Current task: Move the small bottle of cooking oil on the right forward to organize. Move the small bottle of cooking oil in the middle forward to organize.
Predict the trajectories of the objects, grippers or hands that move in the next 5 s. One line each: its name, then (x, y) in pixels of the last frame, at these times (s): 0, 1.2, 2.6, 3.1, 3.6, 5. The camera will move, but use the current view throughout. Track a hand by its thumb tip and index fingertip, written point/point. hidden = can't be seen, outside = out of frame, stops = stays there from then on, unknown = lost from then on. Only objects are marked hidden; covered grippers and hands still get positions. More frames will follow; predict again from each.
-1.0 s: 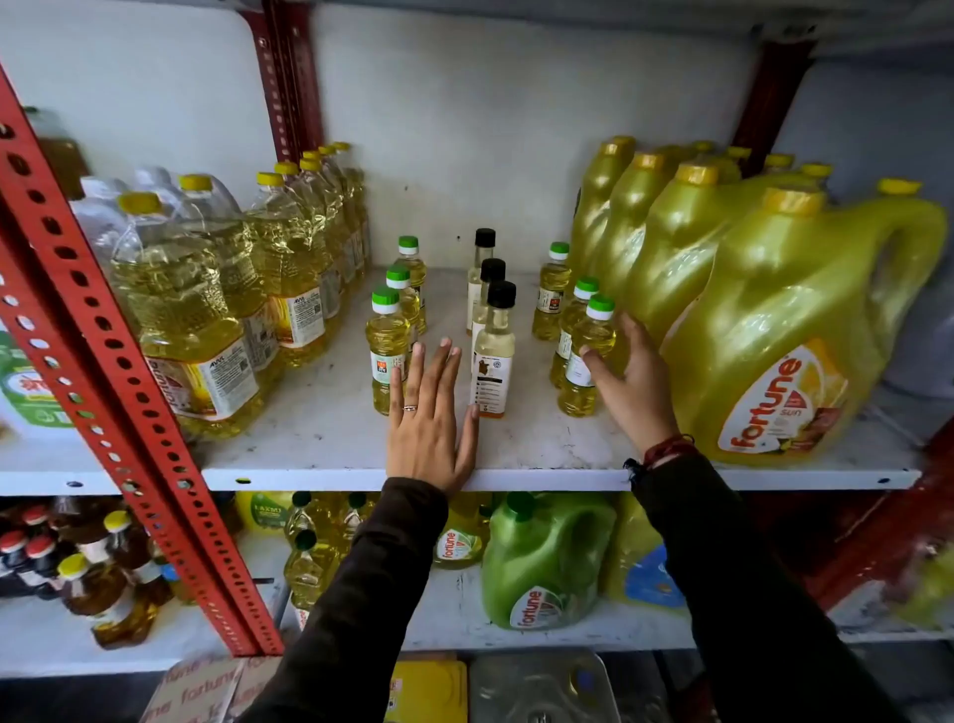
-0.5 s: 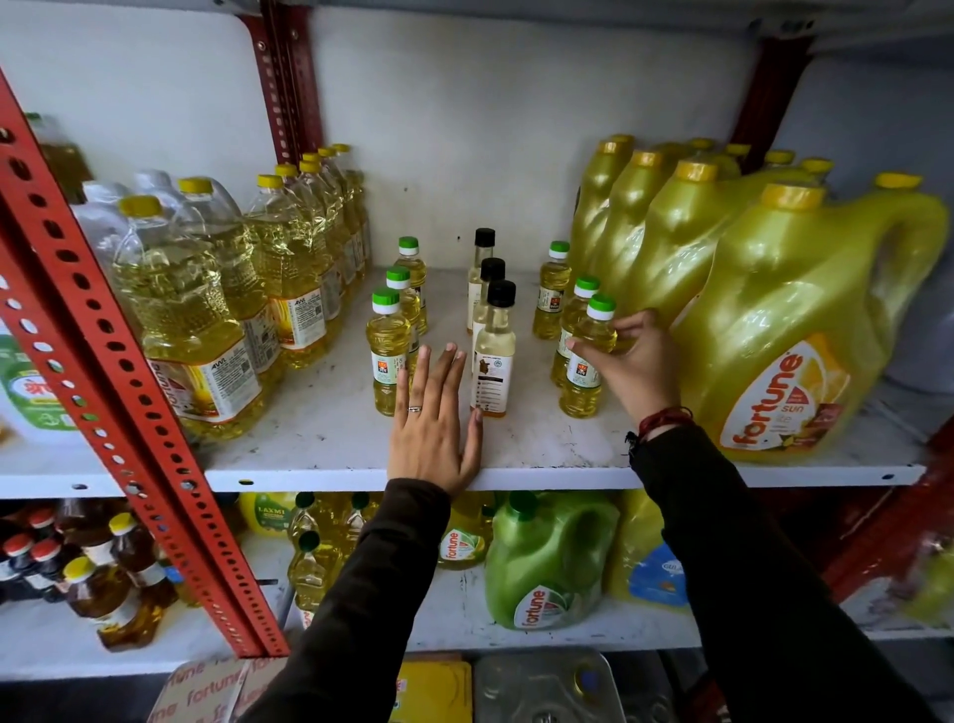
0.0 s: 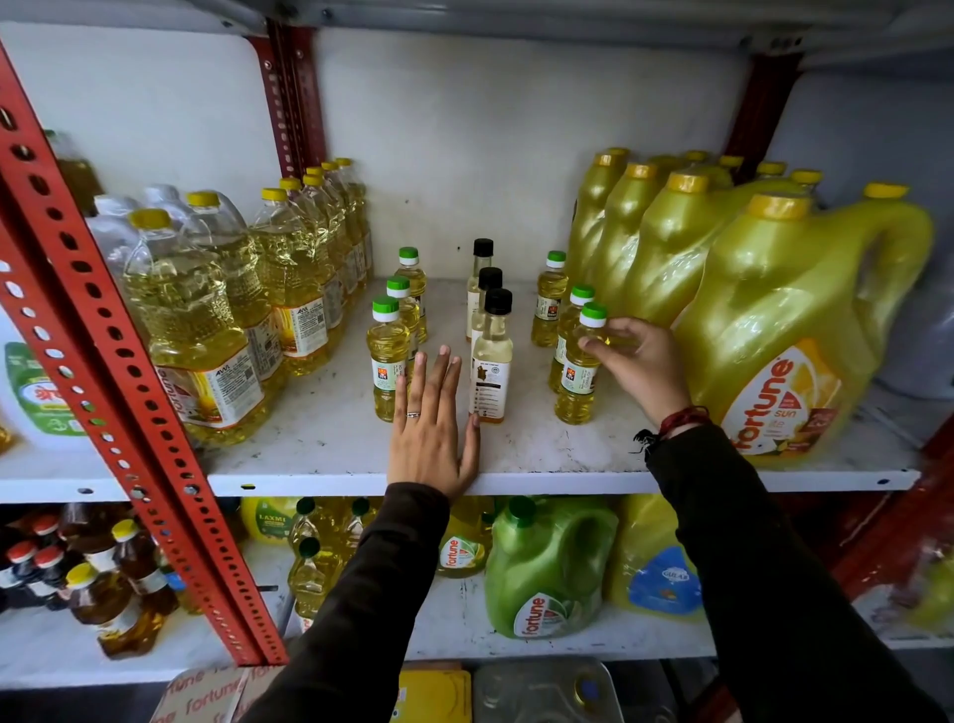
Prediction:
small green-capped oil bottle: (581, 367) (594, 387) (617, 397) stops
small black-capped oil bottle: (490, 359) (490, 359) (490, 359) (489, 362) (488, 362) (499, 400)
right hand: (581, 344)/(595, 329) (583, 374)/(601, 349) (493, 341)/(523, 312) (481, 343)/(502, 334) (479, 344)/(488, 332) (493, 373)/(501, 370)

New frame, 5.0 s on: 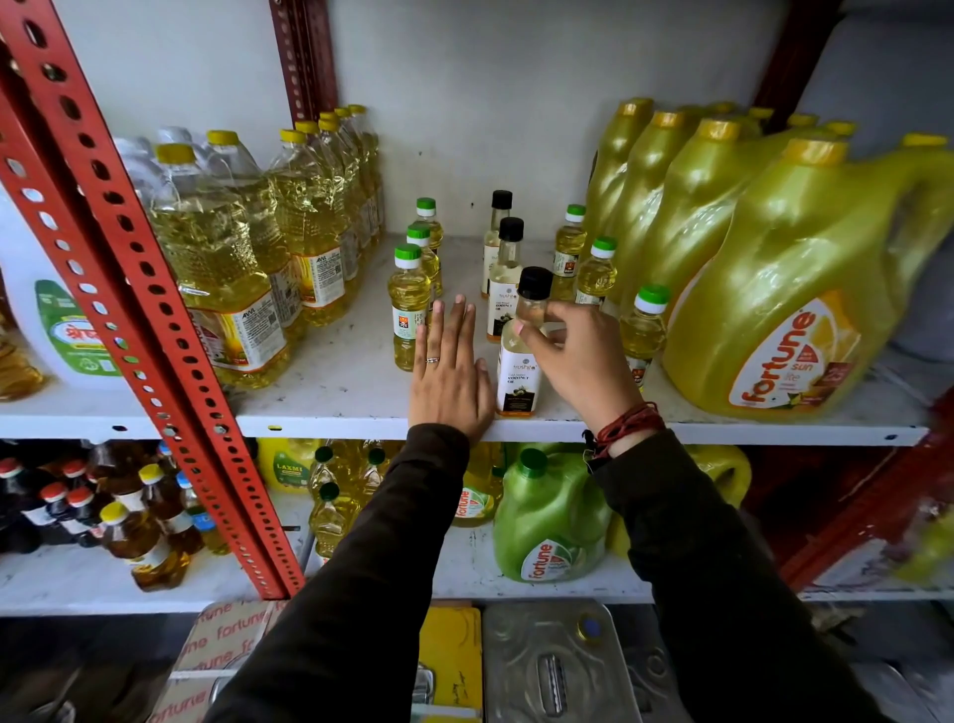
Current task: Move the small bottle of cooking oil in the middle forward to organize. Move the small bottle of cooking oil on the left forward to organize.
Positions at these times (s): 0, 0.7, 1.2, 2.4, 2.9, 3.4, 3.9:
small green-capped oil bottle: (408, 310) (408, 310) (408, 310) (401, 311) (401, 311) (396, 322) (394, 344)
left hand: (481, 363)/(461, 306) (479, 363)/(463, 306) (472, 357)/(458, 300) (356, 354)/(344, 298) stops
right hand: (517, 319)/(524, 318) (511, 319)/(538, 293) (518, 248)/(558, 209) (379, 282)/(412, 275) (384, 283)/(406, 271) (376, 298)/(397, 282) (373, 317)/(397, 299)

